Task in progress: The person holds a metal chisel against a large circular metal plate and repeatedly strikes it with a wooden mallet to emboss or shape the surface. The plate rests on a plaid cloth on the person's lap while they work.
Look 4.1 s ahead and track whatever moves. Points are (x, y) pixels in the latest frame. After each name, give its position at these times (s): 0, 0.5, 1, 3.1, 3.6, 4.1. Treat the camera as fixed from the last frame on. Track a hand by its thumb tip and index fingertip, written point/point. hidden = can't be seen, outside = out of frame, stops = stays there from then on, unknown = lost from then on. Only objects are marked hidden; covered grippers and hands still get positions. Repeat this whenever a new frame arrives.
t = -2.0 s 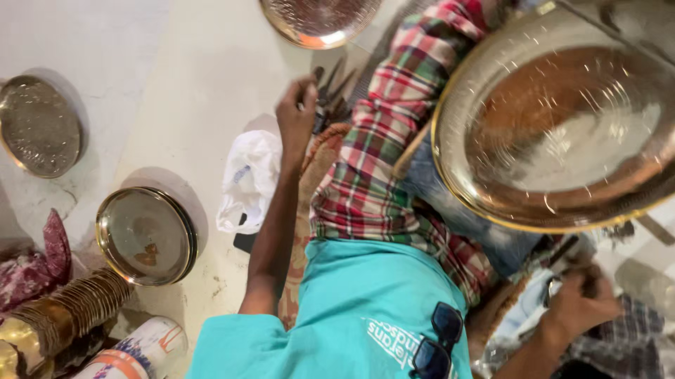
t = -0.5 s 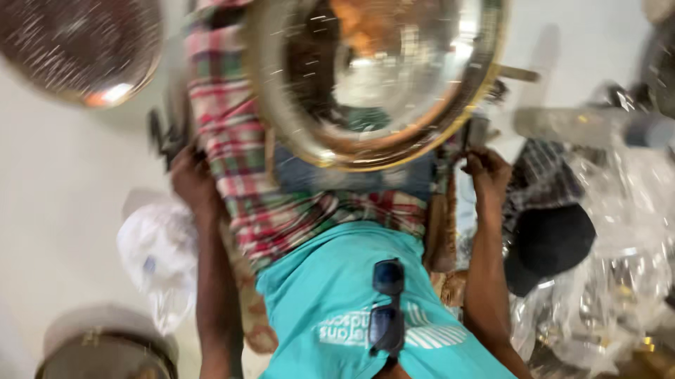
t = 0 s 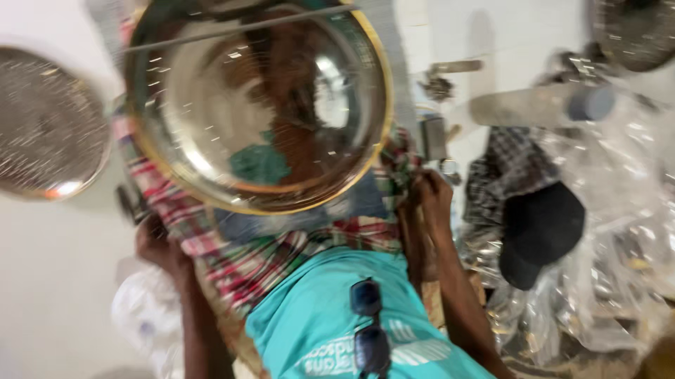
small metal chisel: hidden (89, 231) (49, 251) hidden hidden hidden
wooden mallet stick: hidden hidden hidden (419, 149) (416, 149) (426, 123)
left hand: (167, 204)/(155, 198) (93, 223)/(90, 219) (72, 247)/(35, 246) unknown
right hand: (415, 170)/(410, 165) (433, 189)/(454, 158) (394, 198)/(402, 168) (383, 168)/(400, 152) (375, 169)/(385, 158) (368, 169)/(374, 159)

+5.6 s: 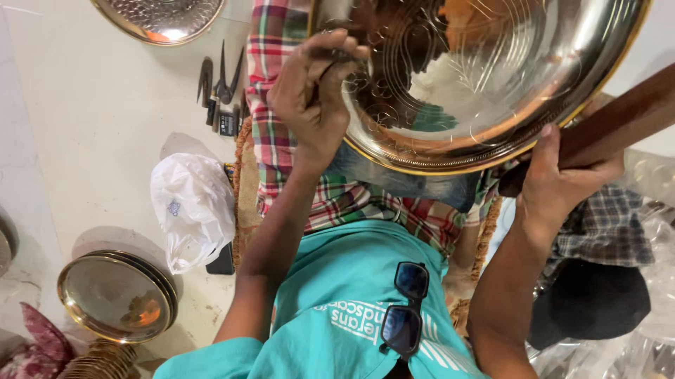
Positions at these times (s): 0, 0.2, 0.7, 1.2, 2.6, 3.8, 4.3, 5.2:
small metal chisel: (337, 55) (330, 0) (398, 124) (401, 132) (449, 162) (425, 130) (384, 117) (466, 166)
wooden mallet stick: (606, 128) (608, 117) (585, 119) (458, 110) (480, 211) (527, 123) (509, 109) (496, 227)
large gold-rimmed metal plate: (469, 42) (474, 30) (456, 68) stops
left hand: (341, 53)/(335, 35) (344, 5)/outside (394, 128)/(404, 106) (390, 149)/(401, 118) (422, 150)/(459, 150) (399, 148)/(431, 119) (393, 120)/(386, 98) (439, 142)/(481, 154)
right hand: (549, 129)/(601, 133) (520, 145)/(582, 144) (522, 183)/(543, 167) (513, 181)/(511, 115) (469, 246)/(503, 227) (533, 190)/(564, 136) (503, 164)/(546, 91) (458, 236)/(489, 227)

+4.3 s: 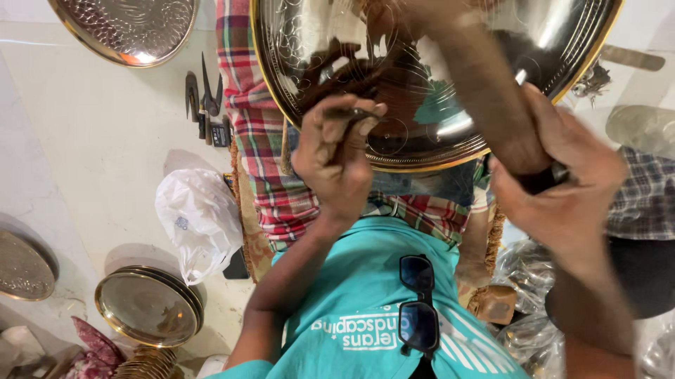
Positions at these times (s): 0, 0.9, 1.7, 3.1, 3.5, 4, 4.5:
small metal chisel: (353, 114) (453, 153) (445, 124) (363, 116) (373, 130) (376, 139) (392, 144)
wooden mallet stick: (485, 89) (500, 211) (489, 170) (445, 101) (416, 98) (393, 92) (416, 117)
left hand: (365, 115)/(351, 94) (422, 130)/(467, 138) (400, 126)/(441, 119) (361, 124)/(354, 96) (369, 132)/(371, 116) (364, 144)/(373, 128) (373, 144)/(388, 123)
right hand: (486, 151)/(523, 65) (460, 223)/(492, 211) (499, 216)/(529, 184) (506, 173)/(492, 101) (483, 158)/(465, 94) (490, 143)/(413, 84) (498, 158)/(459, 91)

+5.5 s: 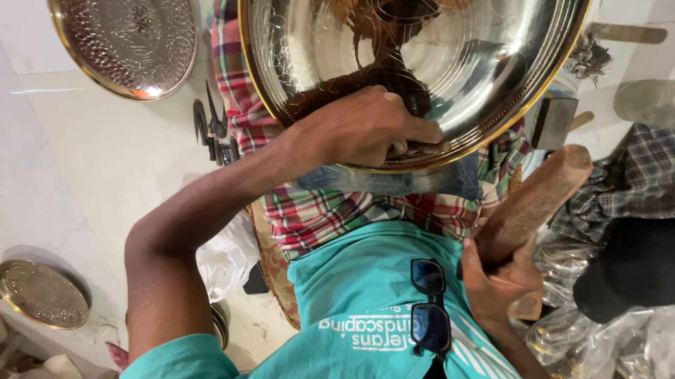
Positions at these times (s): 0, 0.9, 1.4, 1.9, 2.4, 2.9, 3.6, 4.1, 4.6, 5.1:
small metal chisel: (422, 146) (423, 132) (416, 123) (376, 122) (364, 136) (375, 121) (375, 127) (402, 114) (407, 119) (420, 138)
wooden mallet stick: (530, 205) (502, 185) (518, 154) (457, 80) (397, 86) (428, 82) (380, 85) (445, 51) (454, 87) (471, 154)
left hand: (386, 137)/(440, 131) (376, 133)/(437, 119) (379, 132)/(426, 115) (364, 149)/(376, 106) (357, 146)/(357, 123) (373, 126)/(373, 112) (371, 134)/(374, 122) (385, 144)/(398, 107) (383, 137)/(418, 100) (391, 136)/(445, 126)
right hand: (470, 239)/(494, 219) (465, 227)/(494, 198) (501, 206)/(524, 158) (527, 141)/(498, 64) (531, 127)/(442, 77) (496, 154)/(469, 70) (489, 137)/(416, 60) (503, 138)/(492, 62) (494, 158)/(493, 80) (482, 207)/(508, 176)

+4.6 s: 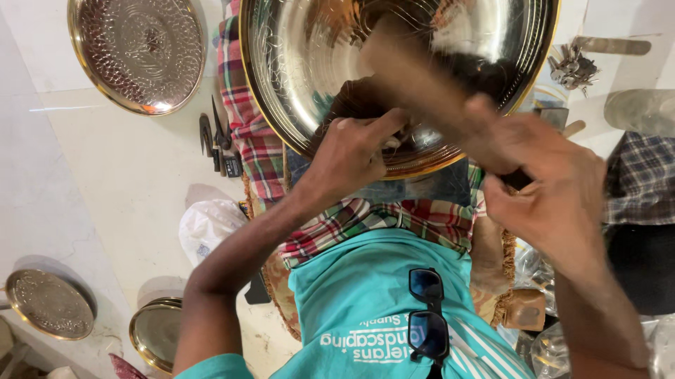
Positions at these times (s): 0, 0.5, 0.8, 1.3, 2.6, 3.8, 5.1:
small metal chisel: (399, 131) (412, 149) (420, 159) (431, 161) (408, 137) (397, 126) (353, 133)
wooden mallet stick: (438, 100) (462, 164) (459, 190) (480, 202) (481, 167) (463, 138) (405, 91)
left hand: (377, 147)/(408, 112) (385, 146)/(436, 137) (389, 149)/(438, 149) (401, 143)/(440, 150) (363, 137)/(414, 120) (364, 137)/(402, 118) (349, 149)/(351, 127)
right hand: (478, 166)/(472, 93) (474, 216)/(498, 185) (455, 230)/(489, 196) (455, 240)/(493, 211) (469, 216)/(500, 172) (497, 191)/(512, 145) (491, 123)/(418, 76)

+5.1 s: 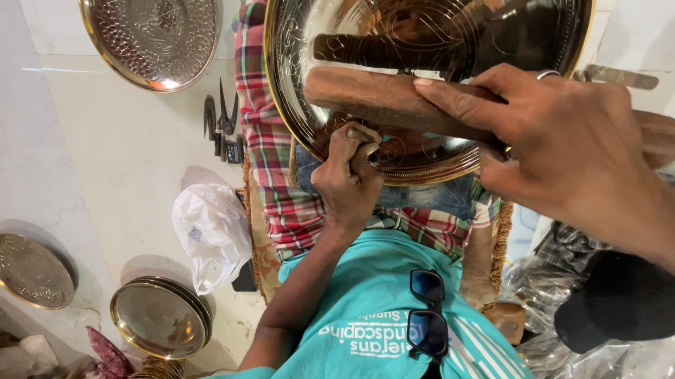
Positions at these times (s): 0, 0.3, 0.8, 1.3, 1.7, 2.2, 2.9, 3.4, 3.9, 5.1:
small metal chisel: (364, 138) (365, 138) (367, 136) (360, 123) (410, 126) (425, 139) (432, 161) (430, 152) (391, 124) (416, 132)
wooden mallet stick: (422, 105) (399, 104) (372, 87) (497, 97) (478, 175) (485, 177) (481, 218) (464, 200) (486, 97) (544, 116)
left hand: (357, 153)/(363, 133) (356, 151)/(360, 130) (362, 151)/(364, 128) (367, 134)/(366, 112) (373, 139)/(423, 113) (394, 139)/(436, 124) (409, 140)/(440, 150) (390, 132)/(436, 138) (369, 148)/(385, 118) (379, 147)/(414, 122)
right hand: (501, 148)/(437, 93) (473, 145)/(407, 86) (463, 140)/(397, 84) (476, 165)/(521, 92) (448, 222)/(487, 181) (475, 221)/(506, 188) (449, 242)/(479, 223) (455, 238)/(483, 211) (494, 175)/(493, 104) (503, 188)/(513, 159)

